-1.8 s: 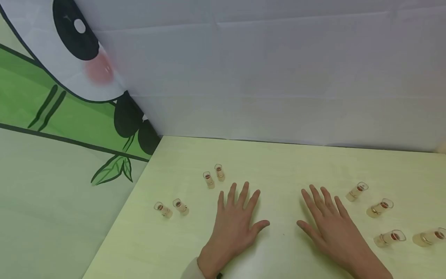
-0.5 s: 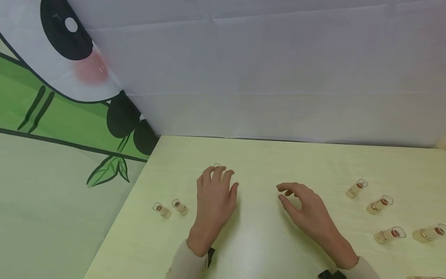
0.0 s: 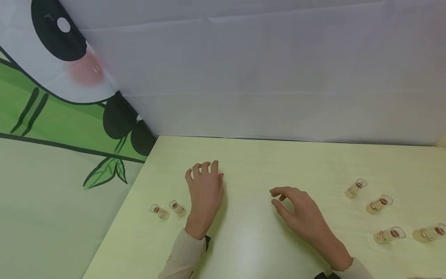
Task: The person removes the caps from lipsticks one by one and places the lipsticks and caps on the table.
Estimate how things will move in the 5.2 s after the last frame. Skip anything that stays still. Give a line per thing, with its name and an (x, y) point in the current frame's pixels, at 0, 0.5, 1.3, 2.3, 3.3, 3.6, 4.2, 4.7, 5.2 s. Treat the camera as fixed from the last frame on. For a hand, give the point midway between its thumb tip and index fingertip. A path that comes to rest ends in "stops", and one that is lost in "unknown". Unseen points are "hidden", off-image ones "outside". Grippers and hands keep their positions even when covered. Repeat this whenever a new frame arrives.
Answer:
red lipstick in gold tube: hidden hidden (257, 182) (273, 190) (272, 196) (271, 196) (271, 195) (274, 192) (276, 191)
clear plastic lipstick cap: hidden hidden (247, 178) (262, 188) (262, 191) (261, 191) (263, 190) (254, 184) (254, 186)
left hand: (212, 169) (216, 169) (247, 178) (261, 191) (260, 194) (259, 194) (259, 193) (248, 187) (249, 189)
right hand: (266, 197) (267, 196) (271, 185) (267, 191) (263, 196) (264, 197) (264, 195) (267, 196) (268, 194)

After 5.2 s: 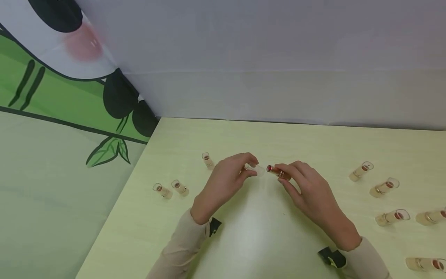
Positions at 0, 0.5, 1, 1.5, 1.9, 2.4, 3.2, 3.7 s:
red lipstick in gold tube: (278, 172) (276, 173) (276, 173) (277, 172) (276, 173) (295, 153) (297, 156) (292, 177)
clear plastic lipstick cap: (256, 169) (255, 178) (256, 178) (257, 177) (264, 172) stops
left hand: (251, 170) (250, 177) (251, 180) (253, 179) (249, 175) (242, 141) (224, 150) (217, 159)
right hand: (270, 175) (269, 175) (268, 175) (268, 174) (266, 175) (286, 155) (289, 158) (283, 180)

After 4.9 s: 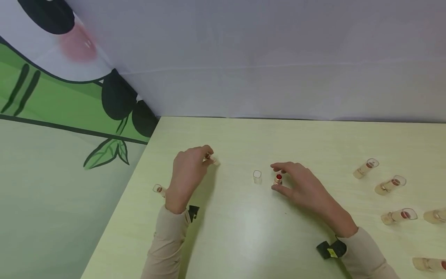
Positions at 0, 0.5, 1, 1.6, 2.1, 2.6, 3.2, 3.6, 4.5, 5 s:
red lipstick in gold tube: (211, 160) (225, 159) (253, 156) (272, 161) (281, 164) (281, 164) (280, 165) (282, 164) stops
clear plastic lipstick cap: (207, 157) (220, 158) (244, 157) (262, 162) (270, 166) (270, 166) (267, 165) (263, 165) (255, 158) (249, 157)
left hand: (207, 158) (222, 158) (247, 157) (265, 163) (272, 166) (273, 166) (270, 167) (268, 164) (254, 157) (248, 157)
right hand: (267, 177) (269, 171) (274, 164) (274, 165) (272, 165) (273, 168) (270, 168) (273, 167) (276, 165) (276, 166)

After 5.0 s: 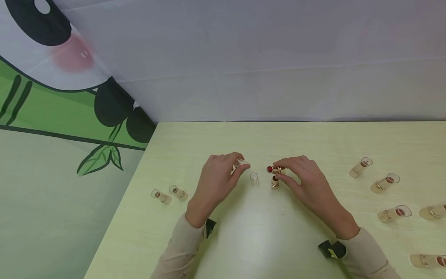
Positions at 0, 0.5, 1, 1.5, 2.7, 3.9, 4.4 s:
red lipstick in gold tube: (277, 170) (275, 169) (267, 183) (270, 180) (279, 188) (287, 179) (292, 169)
clear plastic lipstick cap: (242, 164) (239, 168) (238, 176) (237, 177) (241, 169) stops
left hand: (241, 164) (238, 167) (231, 179) (231, 180) (222, 177) (181, 182) (181, 186)
right hand: (269, 173) (268, 172) (262, 183) (265, 181) (275, 187) (280, 182) (283, 174)

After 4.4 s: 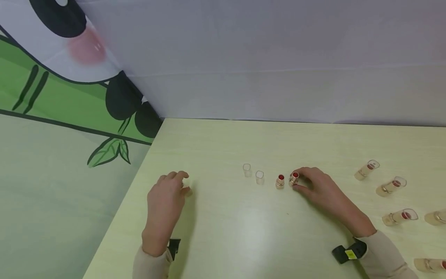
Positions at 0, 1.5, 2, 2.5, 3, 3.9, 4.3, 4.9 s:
red lipstick in gold tube: hidden (210, 163) (232, 168) (244, 181) (255, 187) (267, 193) stops
clear plastic lipstick cap: hidden (203, 164) (224, 167) (235, 180) (246, 186) (257, 192) stops
left hand: (183, 185) (207, 162) (226, 166) (235, 182) (246, 187) (254, 194) stops
right hand: (286, 181) (291, 166) (281, 175) (268, 191) (261, 192) (257, 197) stops

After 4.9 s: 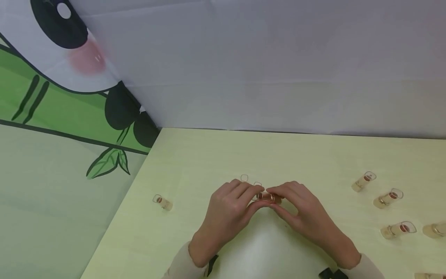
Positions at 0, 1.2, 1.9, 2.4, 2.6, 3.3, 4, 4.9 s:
clear plastic lipstick cap: (260, 196) (249, 193) (243, 190) (245, 196) (247, 200) (250, 206) stops
left hand: (259, 196) (248, 194) (238, 190) (242, 198) (243, 201) (247, 209) (248, 211) (235, 200)

